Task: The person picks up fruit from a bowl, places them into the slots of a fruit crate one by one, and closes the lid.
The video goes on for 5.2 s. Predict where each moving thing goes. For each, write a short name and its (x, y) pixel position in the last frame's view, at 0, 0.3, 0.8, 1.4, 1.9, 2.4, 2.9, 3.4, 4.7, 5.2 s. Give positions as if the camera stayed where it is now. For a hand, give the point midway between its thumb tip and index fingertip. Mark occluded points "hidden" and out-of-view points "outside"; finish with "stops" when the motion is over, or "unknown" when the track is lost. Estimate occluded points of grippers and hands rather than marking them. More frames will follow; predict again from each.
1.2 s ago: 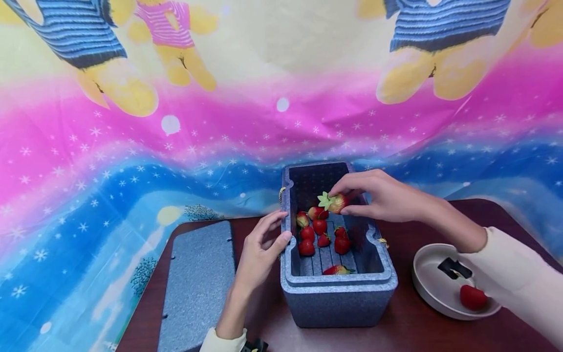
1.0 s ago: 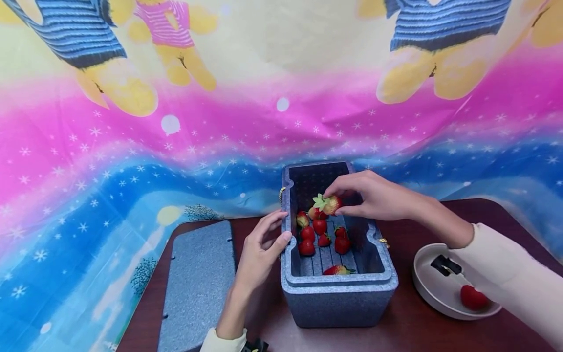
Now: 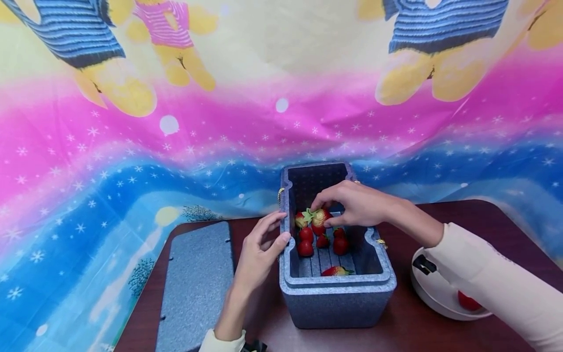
red and yellow strawberry with green leaves: (318, 217) (318, 218) (318, 256) stops
solid red strawberry: (469, 301) (469, 301) (469, 301) (469, 301) (469, 301) (469, 301) (469, 301) (469, 301) (461, 289) (440, 278)
right hand: (320, 221) (320, 222) (320, 221) (336, 213) (382, 220) (416, 231) (442, 248) (455, 266) (448, 289) (440, 283)

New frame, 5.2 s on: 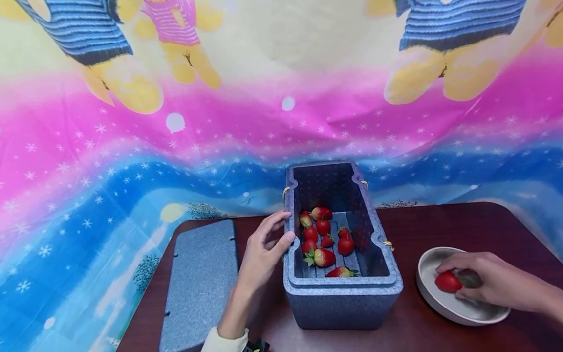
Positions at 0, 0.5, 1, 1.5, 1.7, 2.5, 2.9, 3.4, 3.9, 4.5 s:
solid red strawberry: (449, 283) (445, 282) (447, 281) (454, 269) (459, 263) (458, 241) (450, 231) (436, 220) (418, 207) (387, 201)
right hand: (448, 287) (448, 288) (451, 286) (460, 275) (467, 269) (464, 247) (460, 237) (446, 226) (425, 213) (394, 207)

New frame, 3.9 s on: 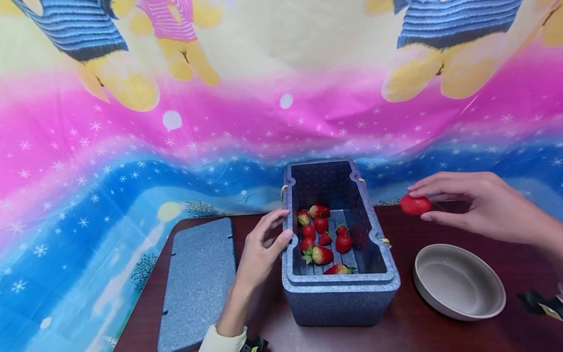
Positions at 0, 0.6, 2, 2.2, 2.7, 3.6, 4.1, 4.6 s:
solid red strawberry: (415, 204) (385, 199) (326, 209) (324, 213) (325, 222) (349, 258) stops
right hand: (422, 211) (392, 204) (329, 214) (326, 217) (327, 224) (324, 219) (335, 207) (352, 218)

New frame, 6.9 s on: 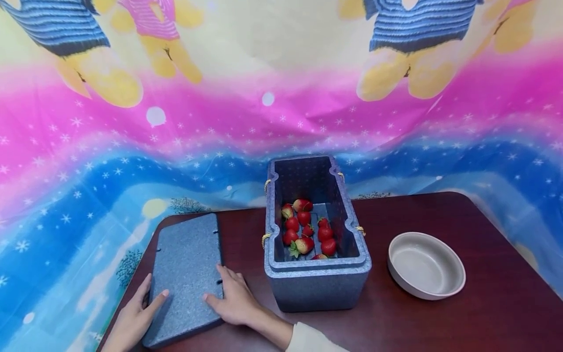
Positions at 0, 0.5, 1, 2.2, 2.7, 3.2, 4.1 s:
blue-gray foam crate lid: (186, 278) (175, 271) (162, 256) (262, 205) (295, 199) (311, 196) (312, 199)
left hand: (159, 281) (138, 281) (118, 279) (230, 222) (266, 212) (284, 208) (280, 208)
right hand: (211, 279) (204, 282) (201, 279) (297, 233) (333, 223) (351, 220) (355, 220)

